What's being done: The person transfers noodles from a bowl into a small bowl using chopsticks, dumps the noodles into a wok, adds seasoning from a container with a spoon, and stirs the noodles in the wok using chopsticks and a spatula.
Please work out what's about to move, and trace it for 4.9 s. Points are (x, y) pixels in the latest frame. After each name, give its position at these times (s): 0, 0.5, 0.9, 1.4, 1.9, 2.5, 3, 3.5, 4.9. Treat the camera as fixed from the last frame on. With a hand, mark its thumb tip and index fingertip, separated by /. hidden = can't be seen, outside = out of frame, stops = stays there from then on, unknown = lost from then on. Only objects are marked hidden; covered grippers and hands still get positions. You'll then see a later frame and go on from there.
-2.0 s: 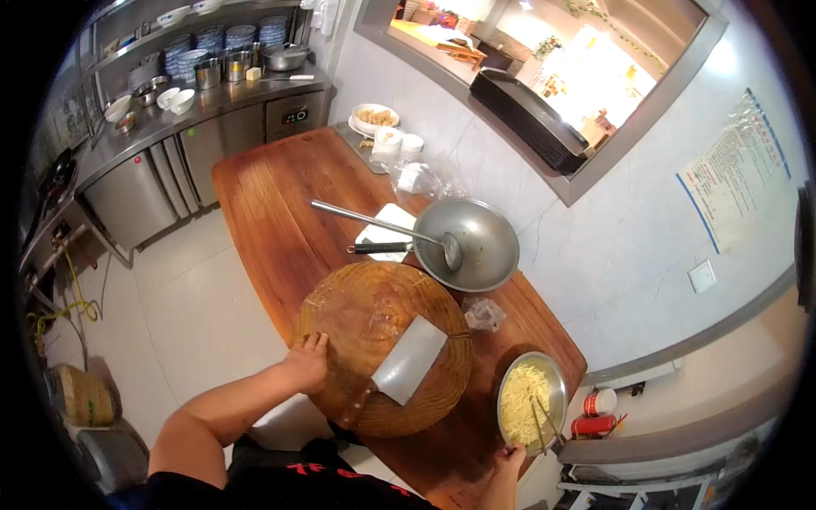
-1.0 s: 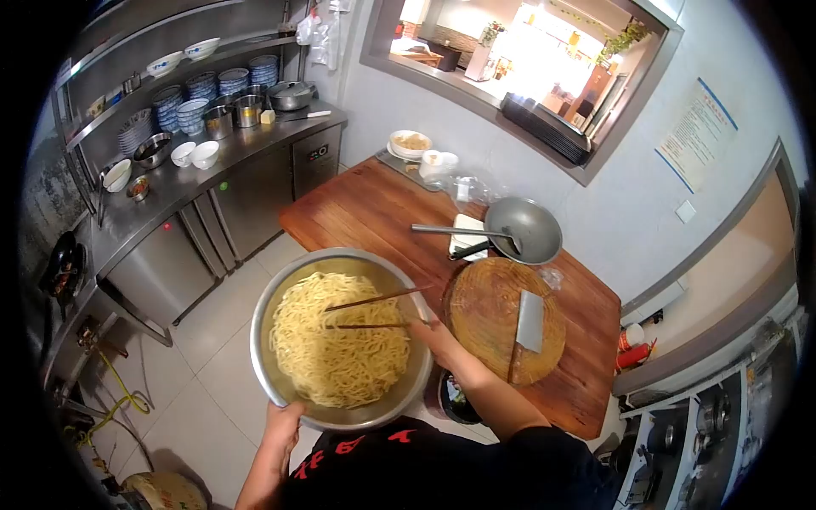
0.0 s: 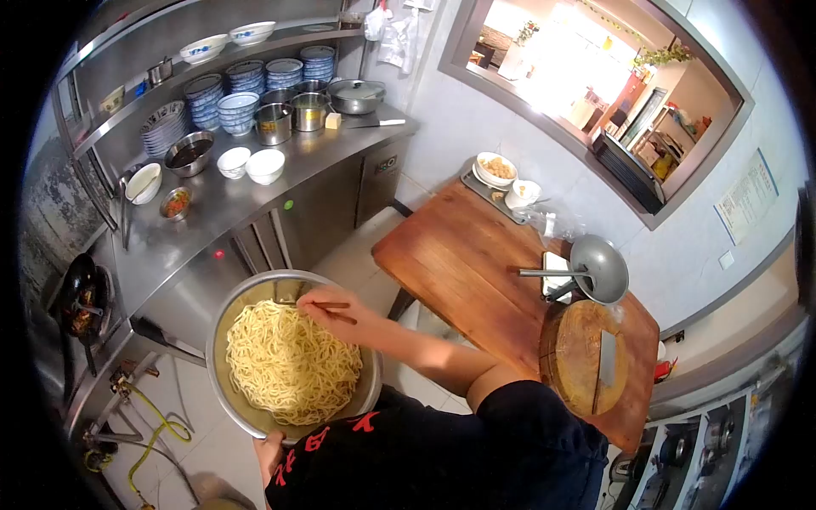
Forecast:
large steel bowl of noodles: (293, 357) (233, 367) (222, 365) (220, 369) (173, 348) (143, 287) (126, 276) (129, 266) (134, 258)
pair of long brown chopsticks: (319, 309) (273, 407) (262, 369) (263, 379) (260, 360) (195, 330) (241, 274) (204, 286) (175, 320)
small white bowl: (233, 162) (233, 162) (233, 162) (233, 162) (233, 162) (233, 162) (233, 162) (233, 162) (207, 153)
left hand: (279, 434)/(275, 424) (223, 432)/(223, 428) (216, 436)/(217, 428) (214, 435)/(214, 435) (177, 408)/(176, 397) (135, 342)/(136, 339) (113, 308)/(118, 308) (119, 297)/(123, 294) (197, 169)/(199, 163)
right hand: (309, 309)/(304, 302) (225, 415)/(218, 414) (213, 388)/(209, 386) (221, 395)/(228, 391) (152, 358)/(147, 359) (129, 277)/(124, 276) (130, 239)/(130, 241) (124, 250)/(122, 250) (151, 252)/(144, 248)

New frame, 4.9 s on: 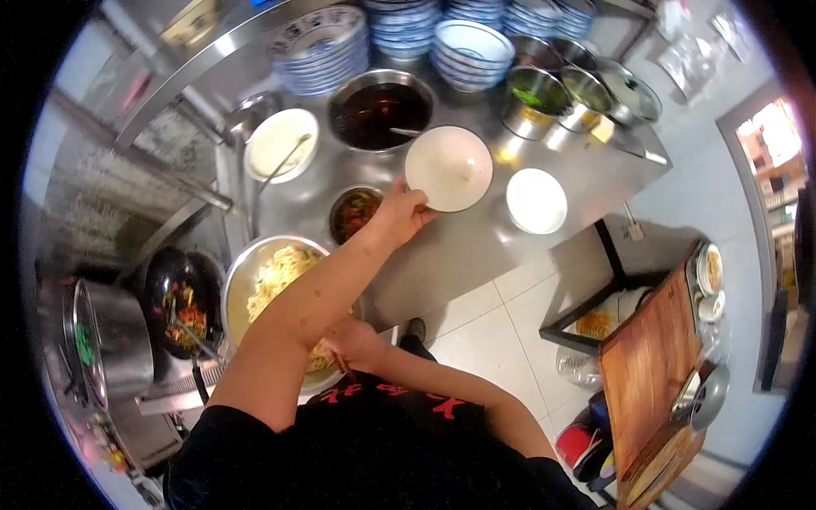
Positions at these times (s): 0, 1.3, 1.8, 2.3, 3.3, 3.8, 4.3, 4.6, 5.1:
pair of long brown chopsticks: (339, 361) (272, 316) (310, 276) (265, 328) (285, 308) (296, 302) (279, 295) (204, 293) (199, 327)
small white bowl: (449, 168) (177, 347) (184, 343) (197, 325) (204, 340) (184, 361) (182, 354) (190, 338) (205, 333)
portion of yellow noodles: hidden hidden hidden hidden hidden (256, 323) (252, 308) (211, 282) (186, 342)
left hand: (427, 199)/(421, 170) (173, 373)/(187, 354) (179, 368)/(193, 349) (194, 350)/(203, 336) (204, 364)/(210, 349) (184, 386)/(188, 366) (189, 377)/(180, 361) (197, 360)/(184, 341) (203, 360)/(203, 333)
right hand: (334, 353)/(318, 339) (265, 314)/(261, 311) (297, 269)/(303, 271) (255, 326)/(252, 320) (270, 303)/(277, 306) (286, 289)/(286, 298) (275, 274)/(273, 286) (190, 263)/(189, 282) (183, 316)/(196, 319)

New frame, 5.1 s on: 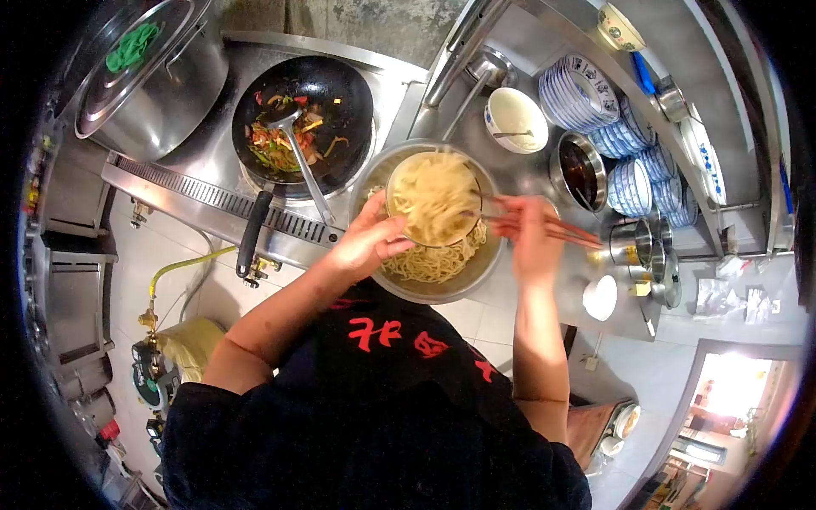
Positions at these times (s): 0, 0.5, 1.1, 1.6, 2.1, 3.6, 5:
pair of long brown chopsticks: (538, 223) (541, 244) (495, 269) (445, 254) (510, 240) (466, 225) (488, 210)
small white bowl: (433, 200) (372, 181) (296, 91) (254, 79) (303, 157) (325, 175) (417, 197)
portion of yellow noodles: (436, 195) (372, 182) (318, 120) stops
portion of yellow noodles: hidden hidden hidden hidden hidden (395, 220) (423, 186)
left hand: (400, 219)/(397, 189) (342, 199)/(352, 186) (291, 122)/(292, 76) (247, 89)/(225, 84) (273, 177)/(277, 165) (297, 197)/(294, 179) (394, 211)/(391, 184)
right hand: (532, 200)/(510, 204) (581, 248)/(559, 241) (491, 261)/(486, 258) (427, 249)/(429, 242) (510, 229)/(503, 224) (468, 209)/(457, 215) (482, 189)/(469, 192)

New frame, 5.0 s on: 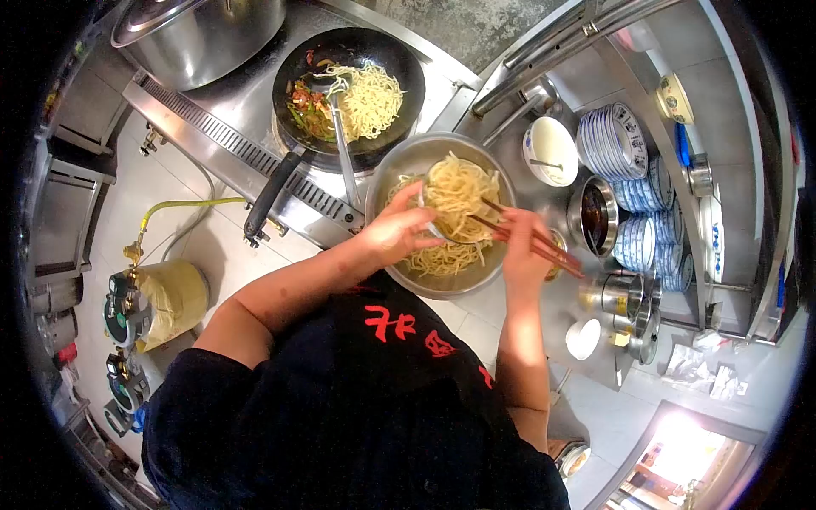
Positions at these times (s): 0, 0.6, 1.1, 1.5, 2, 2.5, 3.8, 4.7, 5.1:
pair of long brown chopsticks: (525, 237) (553, 280) (540, 290) (452, 286) (501, 245) (442, 215) (493, 236) (583, 200) (540, 76)
small white bowl: (456, 204) (395, 128) (335, 53) (328, 28) (294, 99) (290, 120) (291, 125) (255, 132) (210, 155)
portion of yellow noodles: (459, 194) (387, 127) (339, 70) (351, 95) stops
small clump of yellow noodles: hidden hidden hidden hidden hidden hidden (427, 193) (500, 147) (421, 38)
left hand: (432, 212)/(432, 184) (366, 142)/(375, 128) (326, 73)/(316, 33) (324, 50)/(305, 21) (263, 119)/(272, 113) (257, 143)/(266, 133) (255, 149)/(273, 139) (224, 159)/(233, 146) (182, 185)/(195, 170)
right hand: (527, 216)/(511, 215) (585, 284)/(566, 273) (555, 285)/(542, 278) (434, 273)/(434, 267) (511, 235)/(501, 232) (441, 199)/(434, 203) (509, 226)/(496, 228) (619, 206)/(598, 202) (581, 69)/(551, 66)

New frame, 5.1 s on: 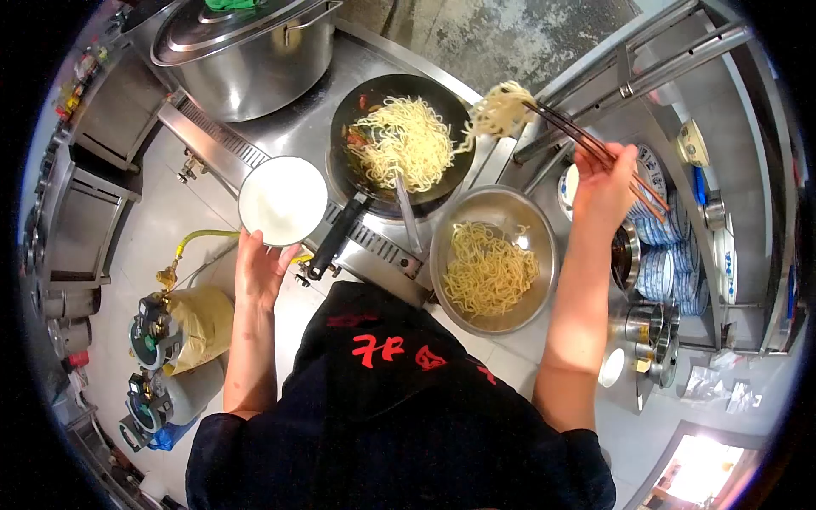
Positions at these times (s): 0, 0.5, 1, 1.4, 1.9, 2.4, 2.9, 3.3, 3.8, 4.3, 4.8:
pair of long brown chopsticks: (599, 156) (541, 171) (531, 345) (552, 456) (559, 480) (565, 464) (575, 467) (543, 482) (504, 504) outside outside
small white bowl: (283, 200) (300, 190) (492, 310) (553, 427) (566, 452) (568, 432) (580, 423) (573, 445) (517, 476) outside outside
left hand: (256, 230)/(263, 213) (269, 216)/(276, 199) (454, 307)/(467, 274) (537, 418)/(543, 391) (561, 441)/(559, 423) (560, 425)/(559, 410) (570, 414)/(570, 404) (572, 428)/(570, 427) (524, 463)/(517, 460) outside outside
right hand: (631, 151)/(608, 147) (578, 164)/(557, 166) (546, 344)/(530, 335) (562, 470)/(553, 461) outside/(544, 505) (561, 505)/(558, 495) (561, 504)/(563, 498) outside/(527, 507) outside outside outside

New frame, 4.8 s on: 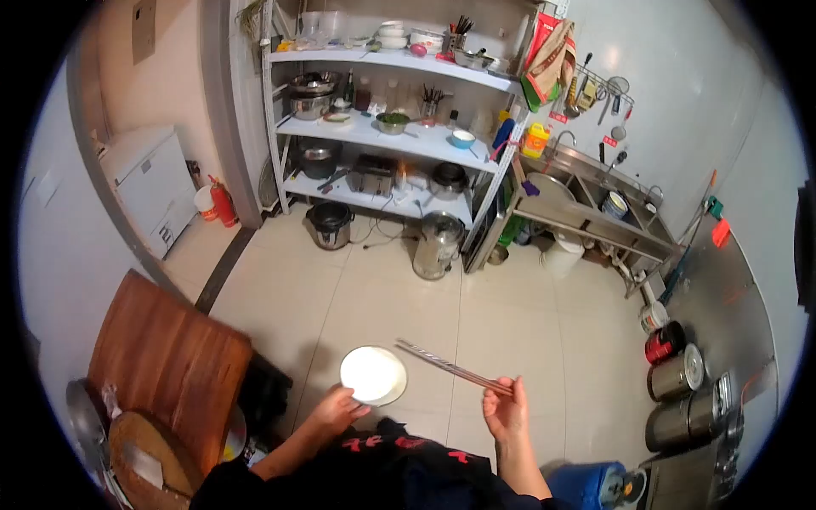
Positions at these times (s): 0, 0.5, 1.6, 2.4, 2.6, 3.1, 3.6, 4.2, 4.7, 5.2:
pair of long brown chopsticks: (455, 368) (438, 197) (481, 141) (513, 240) (529, 310) outside hidden hidden hidden hidden
small white bowl: (374, 375) (376, 221) (427, 132) hidden hidden hidden hidden hidden hidden hidden
left hand: (352, 392)/(356, 384) (363, 234)/(366, 238) (424, 140)/(420, 137) (488, 224)/(489, 236) (506, 265)/(503, 277) (534, 419)/(523, 425) outside unknown
right hand: (521, 382)/(502, 386) (485, 200)/(471, 201) (499, 151)/(490, 148) (498, 257)/(503, 246) (502, 326)/(510, 316) outside unknown

